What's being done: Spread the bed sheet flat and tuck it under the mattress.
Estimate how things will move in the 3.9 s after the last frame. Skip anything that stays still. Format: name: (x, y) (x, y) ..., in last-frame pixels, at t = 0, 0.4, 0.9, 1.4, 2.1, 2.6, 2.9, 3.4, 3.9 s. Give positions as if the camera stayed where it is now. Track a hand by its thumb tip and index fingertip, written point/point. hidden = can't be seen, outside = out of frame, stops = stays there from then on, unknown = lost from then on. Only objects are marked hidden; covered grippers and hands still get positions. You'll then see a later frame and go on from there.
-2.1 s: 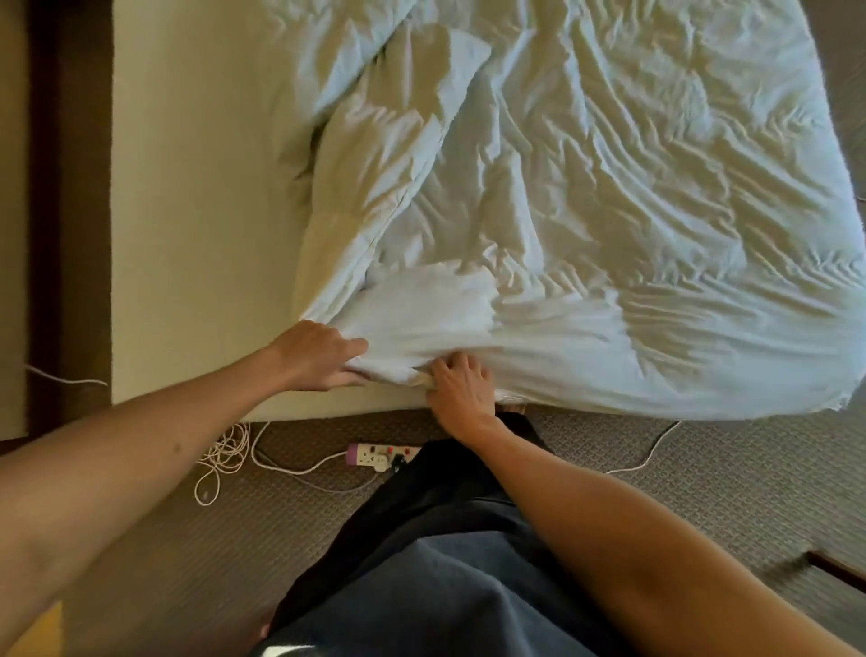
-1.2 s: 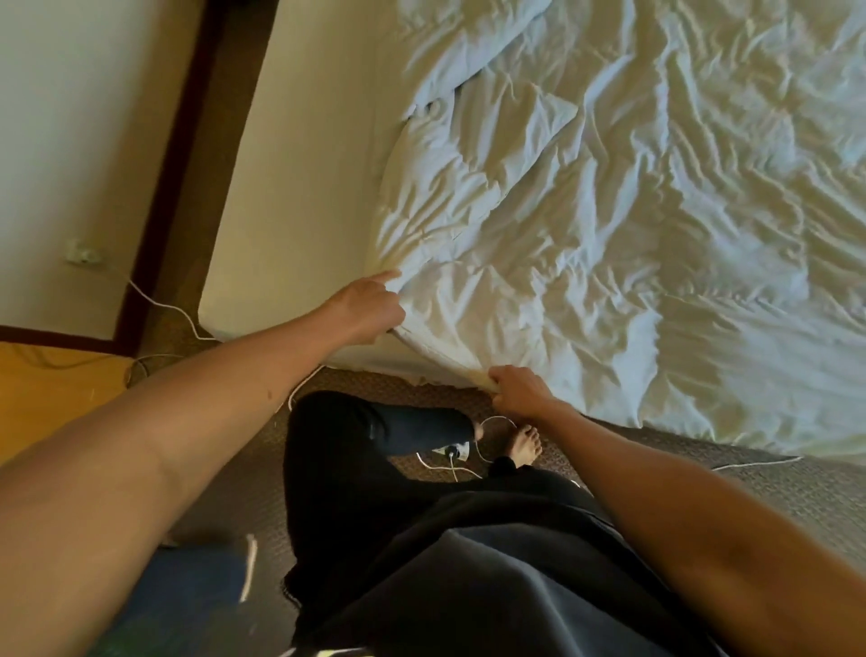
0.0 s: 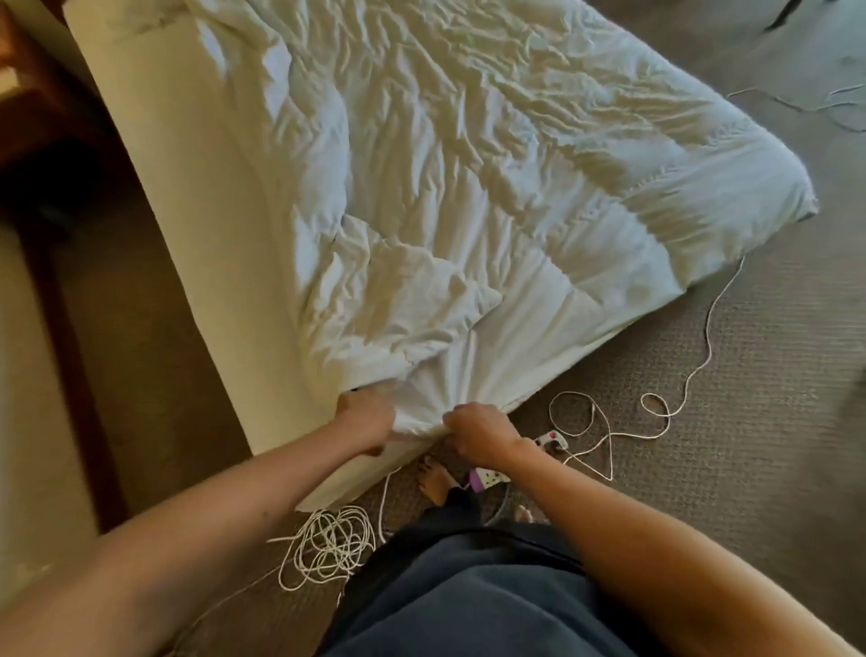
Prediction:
white quilted duvet: (501, 183) (519, 213) (467, 244) (369, 291) (466, 217) stops
left hand: (373, 438)/(375, 416) (319, 438)/(321, 420) (323, 506)/(308, 491) (195, 533)/(205, 521) (235, 650)/(234, 650) (156, 607)/(166, 587) (60, 538)/(76, 525) (73, 394)/(94, 386) (145, 274)/(168, 277)
right hand: (459, 435)/(454, 428) (476, 430)/(482, 431) (403, 477)/(398, 457) (361, 511)/(358, 492) (339, 610)/(339, 584) (254, 569)/(263, 538) (176, 494)/(194, 474) (185, 396)/(203, 387) (224, 316)/(247, 310)

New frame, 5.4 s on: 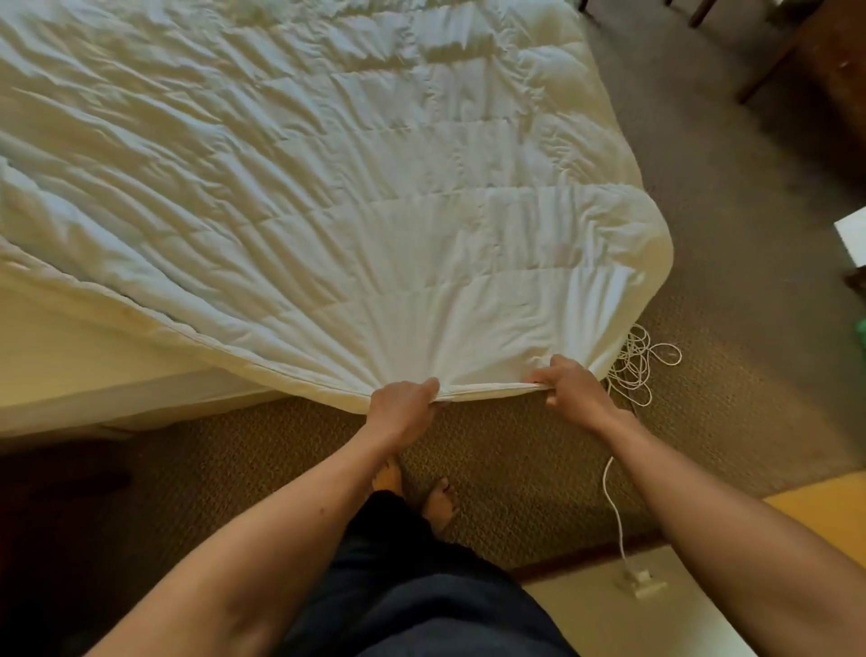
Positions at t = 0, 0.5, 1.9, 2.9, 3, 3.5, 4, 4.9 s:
white quilted duvet: (365, 190) (355, 166) (521, 149) (498, 205) (490, 210) (423, 197) stops
left hand: (439, 395)/(427, 397) (442, 394)/(445, 385) (683, 214)/(686, 222) (669, 245)/(679, 228) (677, 249)/(680, 229) (638, 293)/(628, 265) (492, 379)/(468, 351) (99, 406)/(84, 376)
right hand: (551, 396)/(523, 381) (551, 391)/(549, 379) (699, 263)/(692, 260) (686, 298)/(690, 300) (688, 295)/(691, 294) (699, 266)/(687, 266) (562, 311)/(551, 304) (223, 309)/(230, 302)

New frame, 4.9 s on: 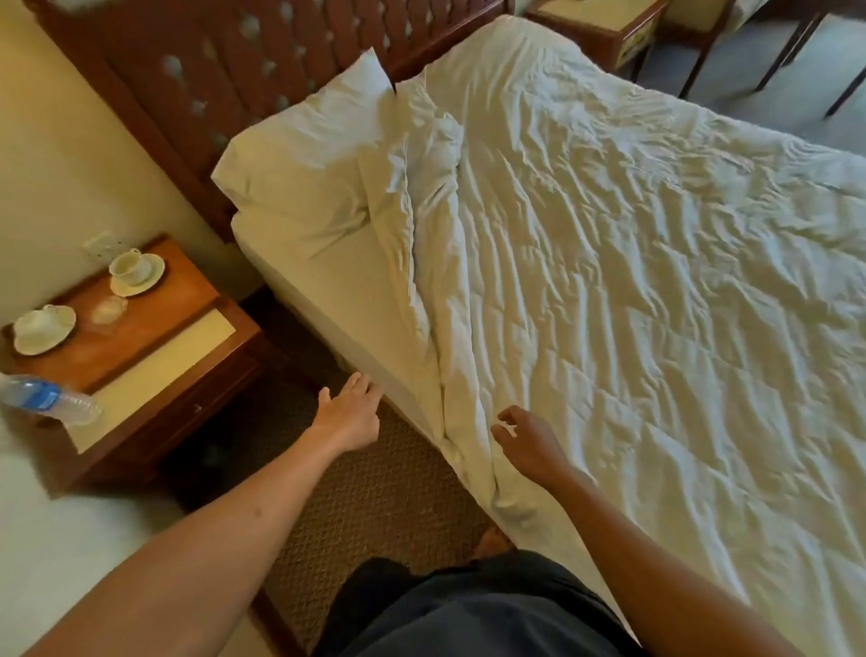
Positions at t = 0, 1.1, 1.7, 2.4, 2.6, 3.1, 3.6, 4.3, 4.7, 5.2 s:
white quilted duvet: (636, 298) (636, 298) (517, 261) (431, 292) (424, 272) (406, 227) (370, 221) (339, 199) (327, 195) (322, 193)
left hand: (371, 412)/(382, 380) (367, 262)/(385, 255) (393, 274)/(394, 278) (285, 323)/(283, 325) (297, 289)/(302, 293) (299, 236)/(312, 217) (275, 221)/(263, 211) (236, 205)/(231, 195) (229, 204)/(227, 207) (226, 196)/(229, 202)
right hand: (494, 425)/(500, 417) (424, 291)/(433, 294) (417, 327)/(421, 321) (296, 375)/(308, 368) (310, 341)/(322, 335) (340, 230)/(342, 212) (335, 186)/(312, 160) (274, 180)/(264, 168) (253, 171)/(250, 167) (268, 152)/(270, 153)

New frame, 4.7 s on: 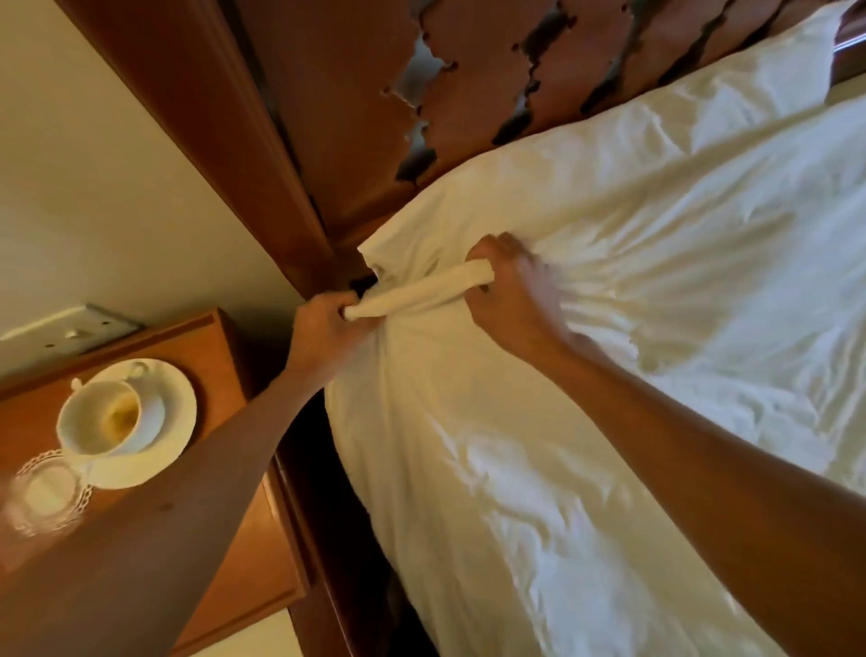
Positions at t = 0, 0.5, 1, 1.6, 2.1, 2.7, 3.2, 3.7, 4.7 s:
white quilted duvet: (622, 406) (615, 399) (639, 397) (686, 428) (695, 595) (708, 649) (606, 611) outside outside
left hand: (380, 313)/(373, 318) (381, 305)/(381, 318) (411, 281)/(394, 280) (560, 514)/(588, 472) (611, 638)/(644, 593) (619, 642)/(654, 602) (628, 568)/(652, 538) outside outside
right hand: (476, 285)/(469, 262) (534, 246)/(535, 249) (577, 242)/(569, 212) (636, 528)/(661, 502) outside outside outside outside outside

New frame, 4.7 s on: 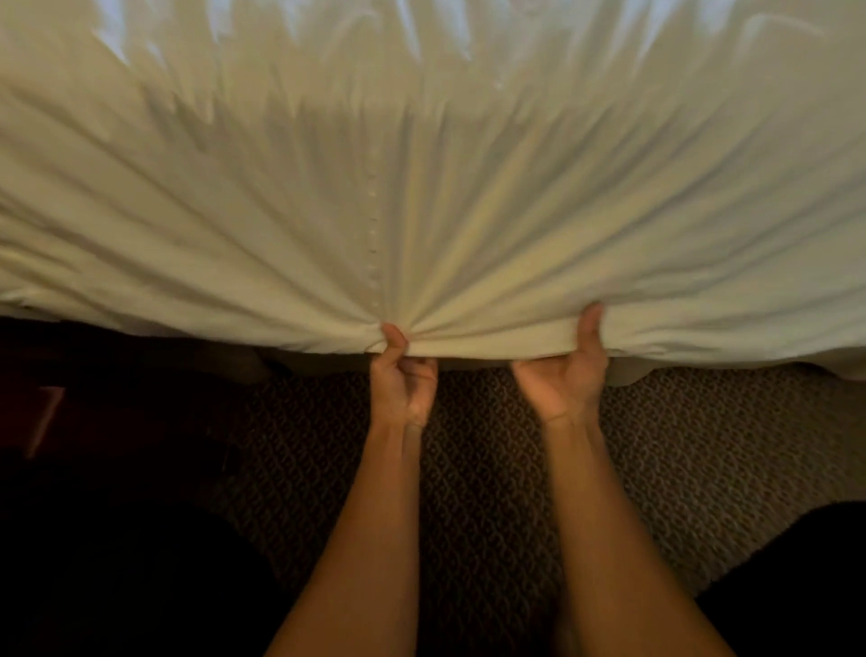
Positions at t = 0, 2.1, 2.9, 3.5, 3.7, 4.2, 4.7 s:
white quilted duvet: (447, 176) outside outside outside outside outside outside
left hand: (403, 323)/(406, 307) outside outside outside outside outside outside
right hand: (574, 305)/(548, 284) outside outside outside outside outside outside

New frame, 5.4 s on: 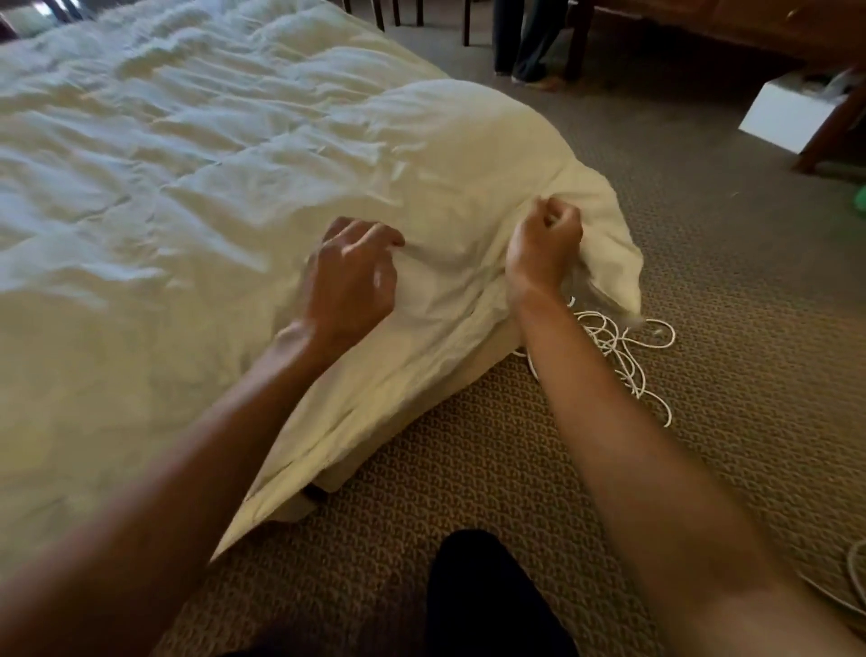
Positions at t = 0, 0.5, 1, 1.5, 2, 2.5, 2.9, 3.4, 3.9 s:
white quilted duvet: (257, 217) (285, 195) (306, 191) (289, 198) (278, 215) (272, 238) (223, 297) stops
left hand: (384, 252)/(397, 236) (434, 268)/(418, 182) (433, 268)/(416, 181) (432, 269)/(416, 185) (419, 344)/(432, 298) (358, 415)/(384, 373) (219, 514)/(255, 474) (102, 621)/(161, 579) outside
right hand: (541, 201)/(538, 205) (528, 143)/(559, 118) (593, 140)/(606, 122) (556, 162)/(547, 145) (495, 228)/(532, 204) (430, 303)/(464, 270) (384, 454)/(378, 458) (232, 538)/(232, 537) (173, 626)/(183, 605)

